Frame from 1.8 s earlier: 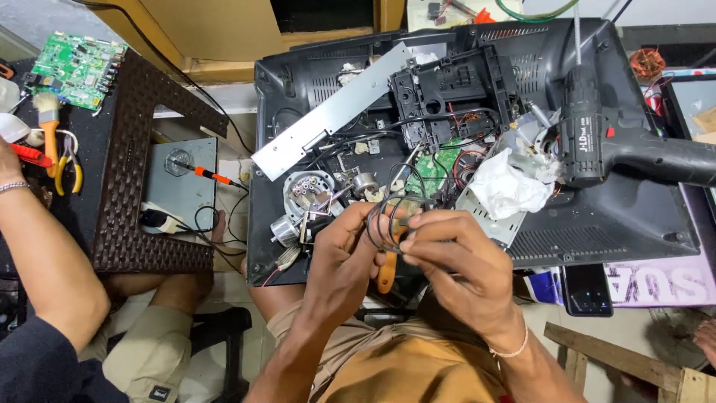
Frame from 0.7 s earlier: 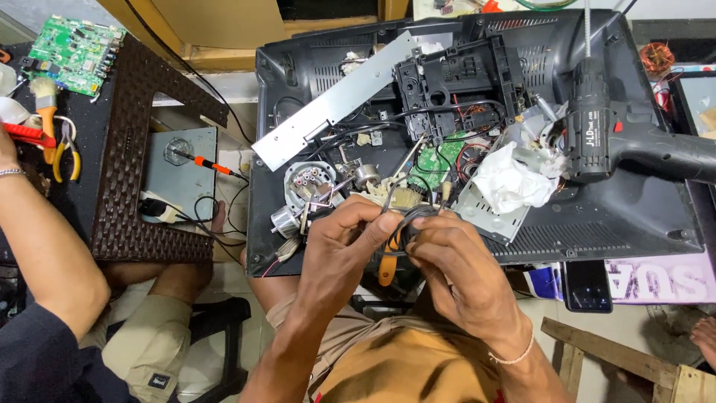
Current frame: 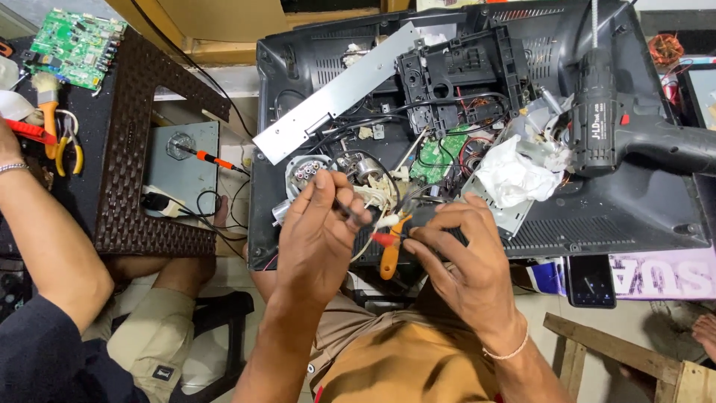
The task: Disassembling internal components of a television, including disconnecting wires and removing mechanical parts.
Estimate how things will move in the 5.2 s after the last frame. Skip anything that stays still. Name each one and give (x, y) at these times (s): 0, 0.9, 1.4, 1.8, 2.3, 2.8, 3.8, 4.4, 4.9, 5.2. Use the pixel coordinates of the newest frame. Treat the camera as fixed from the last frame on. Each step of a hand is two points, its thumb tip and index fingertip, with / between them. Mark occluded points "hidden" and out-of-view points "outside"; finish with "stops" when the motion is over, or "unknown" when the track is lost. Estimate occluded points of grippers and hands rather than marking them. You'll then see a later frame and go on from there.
black audio cable with red and white RCA plugs: (378, 206) (387, 203) (383, 202) (394, 207) (397, 205) (399, 200) (396, 201) (390, 205) stops
left hand: (320, 176)/(343, 181) (366, 194)/(375, 186) (378, 224)/(367, 231) (405, 231)/(408, 223) (400, 230)/(402, 224) (399, 224)/(403, 223) (411, 235)/(406, 232) (420, 250)/(420, 241) (428, 253)/(420, 253) (426, 258)/(423, 258)
right hand: (407, 246)/(415, 235) (409, 245)/(412, 228) (416, 232)/(421, 217) (419, 237)/(426, 219) (426, 238)/(431, 225) (417, 239)/(423, 201) (445, 229)/(440, 209) (437, 243)/(441, 231) (444, 250)/(467, 242) (446, 255)/(473, 244)

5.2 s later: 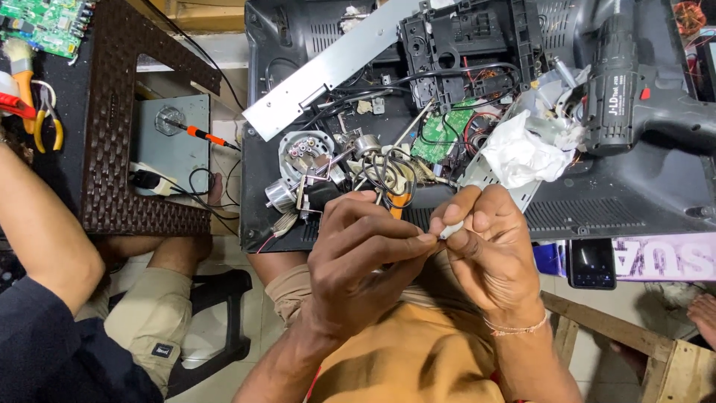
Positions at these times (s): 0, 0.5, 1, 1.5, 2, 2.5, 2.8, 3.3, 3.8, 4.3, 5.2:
black audio cable with red and white RCA plugs: (389, 185) (387, 188) (390, 189) (385, 188) (402, 213) (348, 228) (354, 211) (402, 189) (446, 173) (478, 181) (506, 215)
left hand: (431, 243)/(428, 244) (433, 251)/(425, 253) (409, 240)/(396, 229) (317, 182)/(321, 174) (382, 233)/(397, 224) (235, 195)/(246, 206) (131, 201)/(143, 214) (20, 244)/(37, 245) (276, 213)/(302, 208) (358, 219)/(326, 193) (479, 273)/(475, 267)
right hand: (451, 239)/(480, 228) (461, 237)/(480, 229) (424, 244)/(435, 198) (400, 250)/(394, 234) (431, 246)/(431, 221) (384, 235)/(380, 218) (422, 198)/(423, 189) (527, 172)/(521, 170) (502, 182)/(513, 167) (521, 184)/(541, 173) (531, 179)/(564, 168)

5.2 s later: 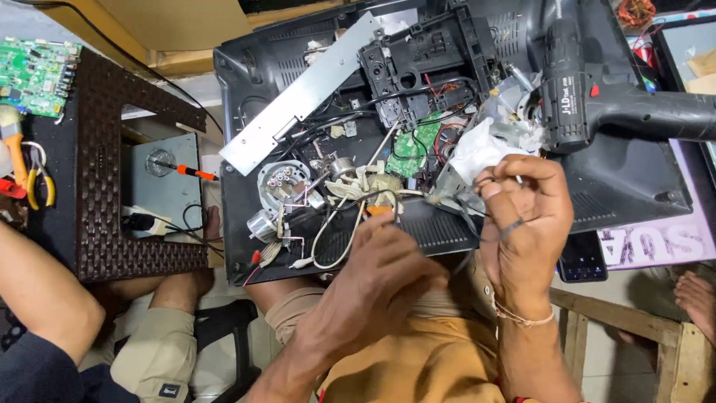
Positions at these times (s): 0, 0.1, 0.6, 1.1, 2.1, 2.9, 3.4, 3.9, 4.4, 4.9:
black audio cable with red and white RCA plugs: (464, 224) (463, 232) (429, 236) (418, 237) (418, 244) (423, 230) (421, 235) (414, 231) (414, 253) (416, 217)
left hand: (443, 283)/(441, 277) (427, 289)/(435, 290) (441, 254)/(430, 267) (406, 237)/(407, 245) (402, 240)/(411, 225) (428, 248)/(429, 222) (431, 256)/(427, 232) (418, 242)/(403, 247) (388, 241)/(395, 238) (240, 220)/(231, 188)
right hand: (486, 186)/(513, 173) (482, 187)/(505, 176) (452, 214)/(456, 210) (429, 231)/(436, 196) (438, 239)/(428, 224) (441, 238)/(437, 233) (437, 244)/(439, 237) (430, 233)/(447, 227) (420, 259)/(415, 230) (482, 197)/(482, 182)

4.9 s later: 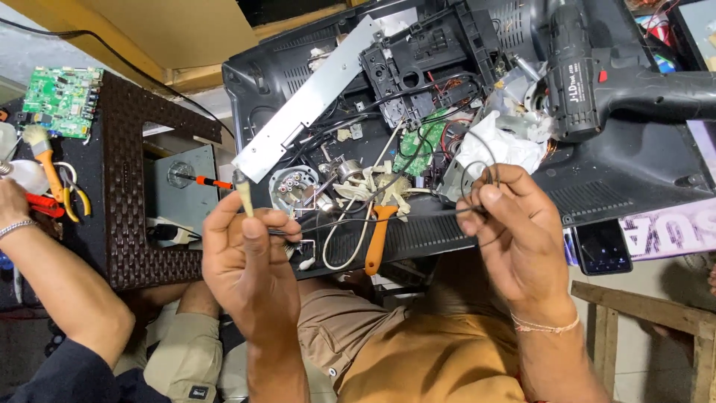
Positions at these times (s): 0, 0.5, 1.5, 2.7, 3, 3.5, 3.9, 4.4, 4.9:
black audio cable with red and white RCA plugs: (420, 215) (420, 236) (478, 226) (413, 266) (443, 266) (425, 287) (411, 253) (407, 248) (339, 287)
left hand: (248, 226)/(240, 196) (194, 247)/(183, 225) (72, 307)/(41, 289) (382, 268)/(381, 235) (407, 293)/(415, 275) (363, 278)/(362, 239) (390, 262)/(393, 236) (407, 265)/(397, 234) (307, 266)/(341, 273)
right hand: (486, 192)/(486, 177) (494, 194)/(492, 185) (661, 149)/(675, 138) (403, 334)/(385, 292) (446, 246)/(427, 204) (451, 230)/(429, 230) (406, 261)/(389, 257) (409, 275)/(368, 227) (350, 325)/(345, 272)

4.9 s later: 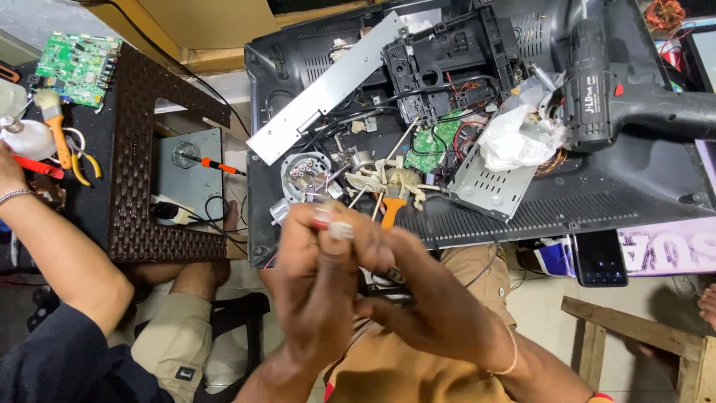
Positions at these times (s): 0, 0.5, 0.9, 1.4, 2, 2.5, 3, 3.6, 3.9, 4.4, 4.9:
black audio cable with red and white RCA plugs: (358, 263) (297, 263) (377, 271) (434, 229) (454, 224) (467, 227) (457, 216) (409, 234) (403, 222) (387, 216) (407, 220)
left hand: (335, 235)/(365, 247) (75, 214)/(47, 200) (215, 203)/(237, 208) (415, 234)/(425, 229) (423, 247)/(437, 265) (427, 256)/(446, 276) (425, 249)/(446, 261) (396, 222)/(424, 214) (392, 225)/(424, 212) (376, 212)/(394, 230) (396, 219)/(419, 214)
right hand: (363, 303)/(361, 252) (448, 301)/(428, 292) (488, 268)/(474, 253) (455, 234)/(448, 222) (497, 188)/(487, 189) (516, 181)/(523, 184) (540, 195)/(547, 194) (424, 261)/(425, 243) (418, 255)/(410, 237) (403, 268)/(398, 238) (402, 248)/(399, 221)

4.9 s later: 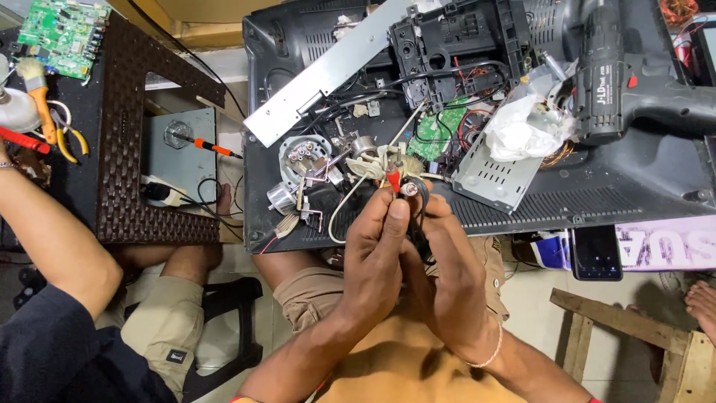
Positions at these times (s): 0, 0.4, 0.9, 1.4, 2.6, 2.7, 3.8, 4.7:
black audio cable with red and white RCA plugs: (414, 207) (413, 206) (430, 202) (450, 214) (407, 209) (410, 205) (405, 208) (412, 209)
left hand: (403, 205)/(426, 201) (392, 195)/(427, 186) (388, 190)/(416, 181) (363, 185)/(383, 190) (362, 166)/(385, 171) (373, 167)/(399, 168) (411, 190)/(423, 193) (382, 187)/(398, 172)
right hand: (407, 236)/(405, 208) (419, 235)/(411, 240) (439, 217)/(426, 214) (468, 202)/(448, 208) (404, 235)/(408, 220) (408, 228)/(403, 224) (430, 231)/(399, 251) (438, 242)/(416, 251)

